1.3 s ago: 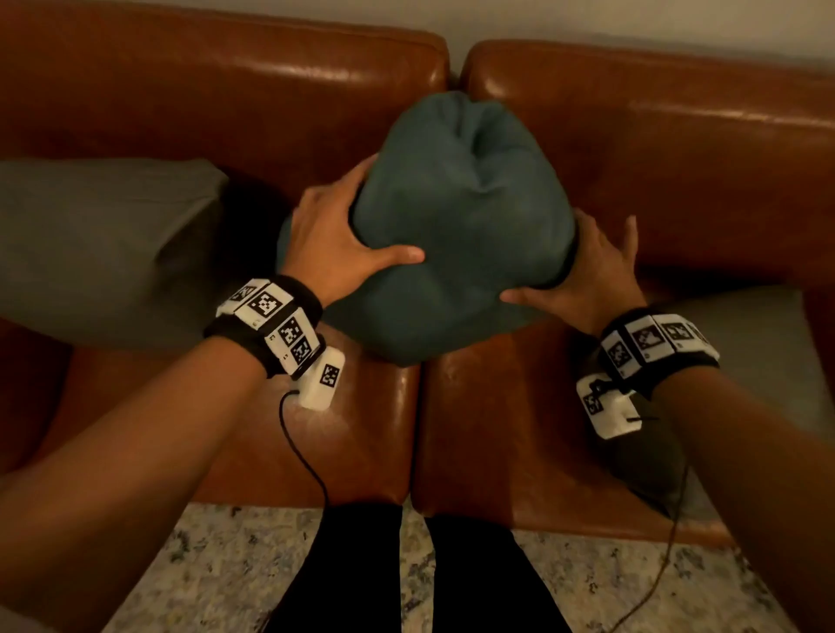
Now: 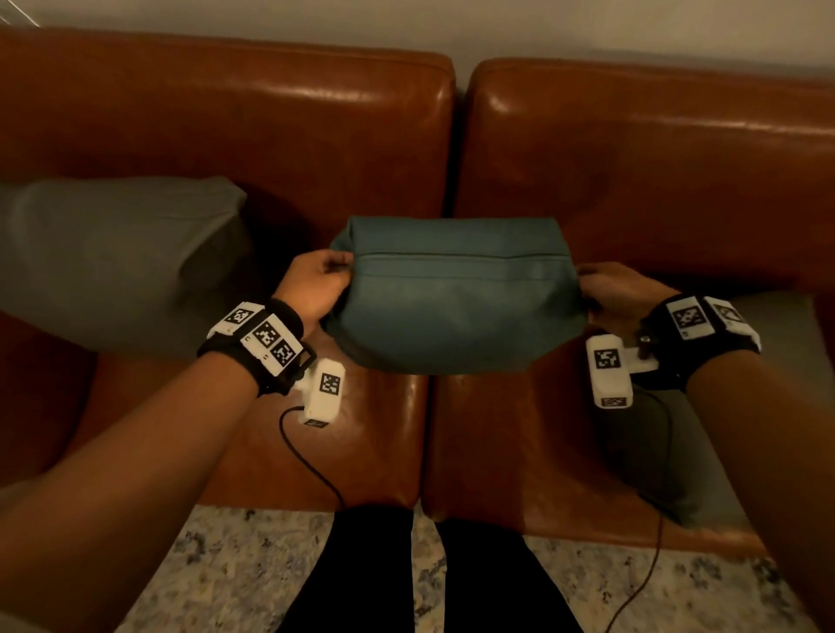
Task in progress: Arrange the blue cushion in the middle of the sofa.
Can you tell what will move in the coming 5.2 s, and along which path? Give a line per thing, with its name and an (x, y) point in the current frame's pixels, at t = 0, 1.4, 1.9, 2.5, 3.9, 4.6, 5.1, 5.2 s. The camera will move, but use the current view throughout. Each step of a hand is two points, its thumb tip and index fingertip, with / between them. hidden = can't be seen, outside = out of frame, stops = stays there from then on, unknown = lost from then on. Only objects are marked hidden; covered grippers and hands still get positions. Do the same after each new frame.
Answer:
blue cushion: (454, 295) (440, 274) (442, 269) (447, 275) (445, 254) stops
left hand: (353, 272)/(363, 262) (457, 306)/(447, 208) (488, 306)/(482, 185) (498, 322)/(483, 216) (438, 327)/(428, 240) (410, 327)/(395, 267) (410, 323)/(408, 251) (405, 320)/(396, 251)
right hand: (561, 288)/(547, 288) (585, 229)/(608, 207) (562, 250)/(605, 216) (563, 255)/(599, 240) (467, 298)/(478, 231) (492, 285)/(501, 242) (515, 291)/(538, 225) (548, 288)/(579, 224)

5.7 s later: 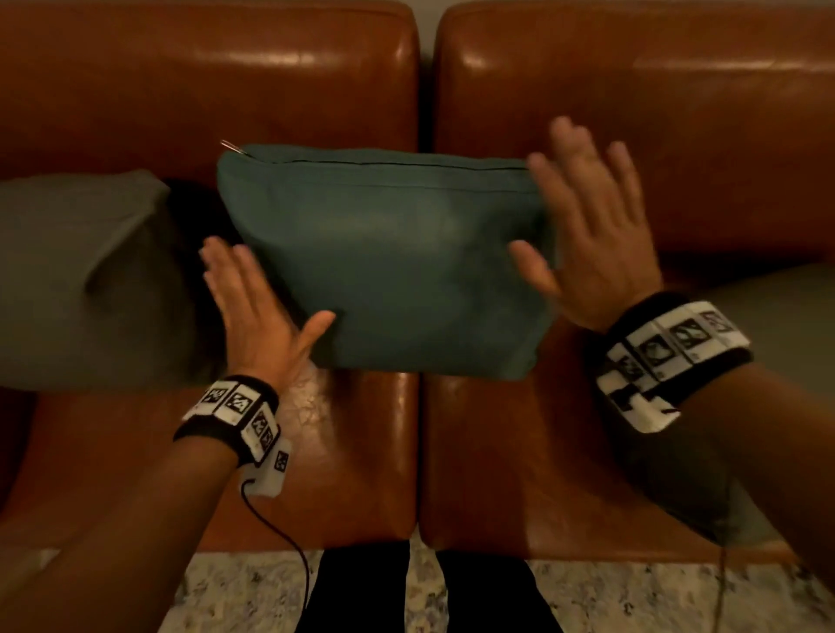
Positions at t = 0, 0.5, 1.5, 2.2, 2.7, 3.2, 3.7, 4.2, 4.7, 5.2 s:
blue cushion: (404, 258) (404, 258) (401, 239) (442, 200) (414, 233) (443, 164) (434, 258) (417, 249) (406, 253) (404, 261)
left hand: (332, 302)/(234, 248) (334, 263)/(279, 168) (365, 254)/(302, 152) (331, 247)/(245, 176) (352, 327)/(290, 239) (366, 238)/(293, 91) (331, 326)/(205, 293) (333, 274)/(267, 211) (322, 299)/(275, 254) (314, 314)/(270, 264)
right hand: (519, 231)/(547, 152) (456, 244)/(479, 158) (506, 275)/(519, 215) (527, 293)/(544, 239) (494, 305)/(574, 147) (542, 291)/(608, 175) (509, 351)/(546, 270) (496, 319)/(550, 240) (482, 319)/(537, 242) (492, 326)/(562, 266)

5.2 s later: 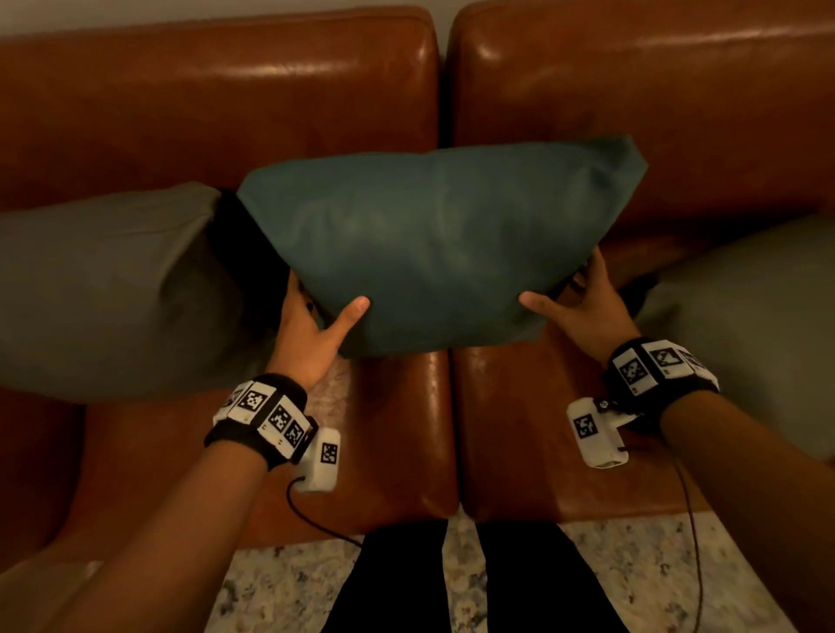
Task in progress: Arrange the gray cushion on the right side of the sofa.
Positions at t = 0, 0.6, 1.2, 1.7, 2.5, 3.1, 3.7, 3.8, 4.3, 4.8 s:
gray cushion: (757, 339) (757, 339) (734, 344) (764, 335) (795, 211) outside outside outside outside outside
left hand: (363, 299)/(314, 258) (560, 395)/(496, 368) (762, 348)/(674, 330) (785, 351)/(711, 328) (753, 264)/(666, 196) (723, 152)/(699, 153) (692, 100)/(672, 110) (767, 89)/(726, 76) (791, 231)/(778, 126) (754, 254)/(618, 217)
right hand: (526, 295)/(583, 235) (699, 313)/(717, 268) outside outside outside outside outside outside outside outside

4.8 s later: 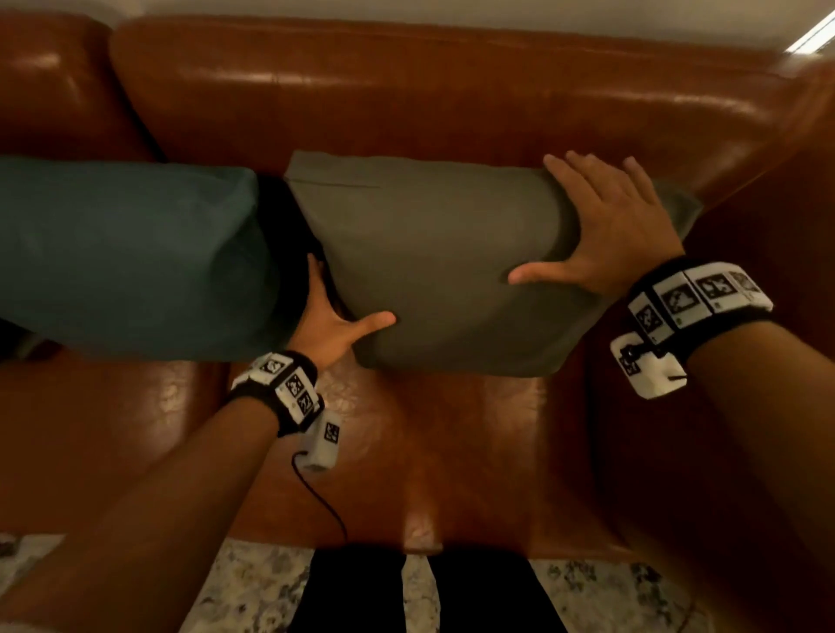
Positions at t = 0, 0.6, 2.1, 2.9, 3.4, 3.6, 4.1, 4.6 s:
gray cushion: (463, 261) (466, 267) (482, 254) (480, 272) (484, 277) (486, 282) (508, 279) (501, 281)
left hand: (395, 307)/(313, 250) (471, 280)/(432, 169) (418, 308)/(348, 233) (513, 287)/(510, 190) (337, 249)/(347, 234) (351, 240)/(354, 232) (367, 205)/(357, 208) (370, 214)/(331, 174)
right hand: (515, 269)/(552, 160) (543, 328)/(567, 247) (530, 308)/(595, 169) (536, 348)/(598, 269) (621, 212)/(615, 204) (620, 222)/(608, 224) (685, 217)/(684, 211) (677, 206)/(693, 205)

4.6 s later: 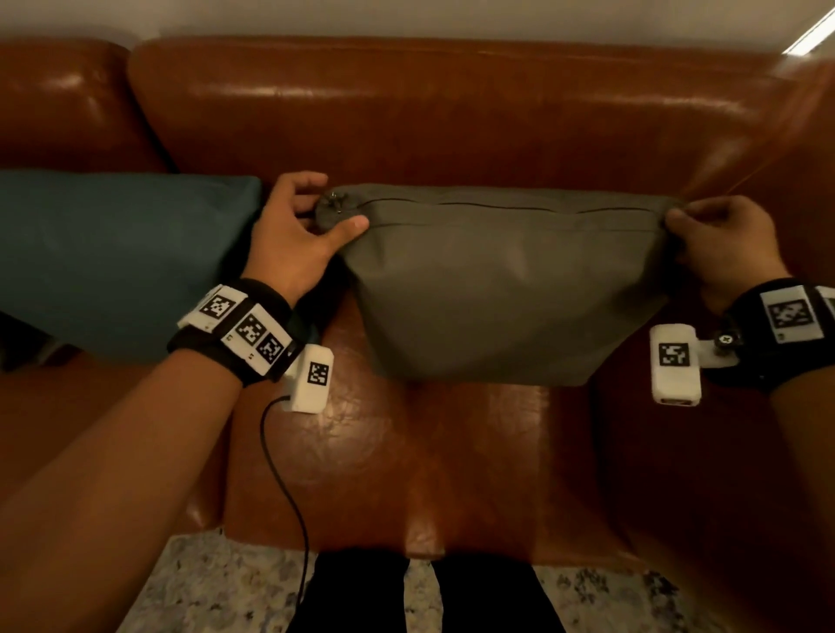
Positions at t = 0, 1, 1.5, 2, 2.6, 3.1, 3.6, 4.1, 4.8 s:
gray cushion: (496, 281) (485, 275) (491, 276) (501, 280) (510, 284) (515, 266) (503, 272) (524, 219) (465, 256)
left hand: (367, 217)/(330, 180) (516, 282)/(493, 198) (505, 280)/(488, 193) (341, 203)/(317, 189) (346, 192)/(319, 173) (478, 308)/(473, 212) (432, 333)/(361, 242) (466, 262)/(394, 110) (437, 273)/(315, 184)
right hand: (668, 205)/(685, 204) (635, 230)/(664, 208) (660, 200)/(656, 217) (702, 220)/(690, 214) (703, 239)/(731, 231) (577, 264)/(607, 199) (552, 282)/(581, 174) (607, 269)/(656, 190) (514, 296)/(561, 151)

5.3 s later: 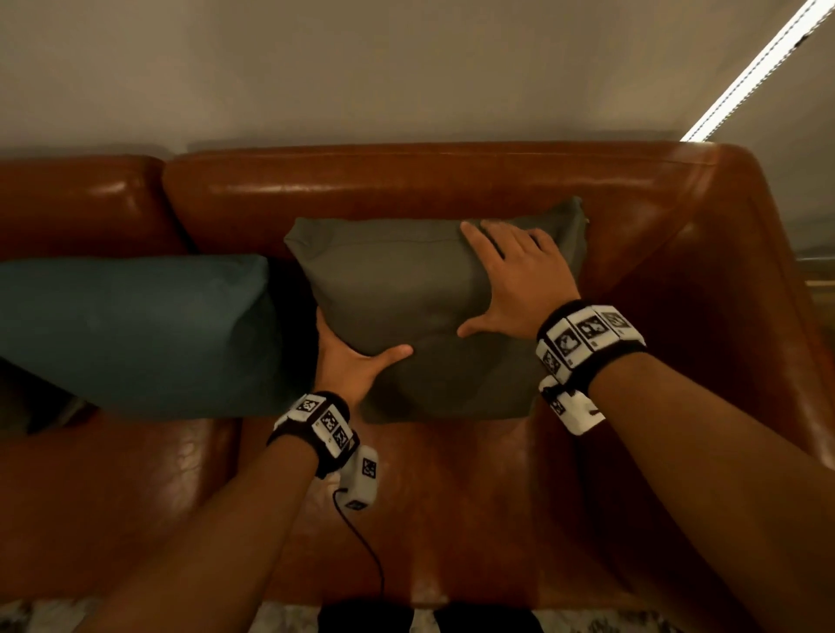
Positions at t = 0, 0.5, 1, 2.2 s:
gray cushion: (434, 313) (476, 333) (474, 324) (465, 323)
left hand: (411, 348)/(331, 294) (466, 324)/(459, 253) (411, 353)/(363, 303) (399, 353)/(354, 306)
right hand: (457, 335)/(471, 224) (528, 382)/(578, 317) (534, 349)/(582, 301) (528, 356)/(584, 310)

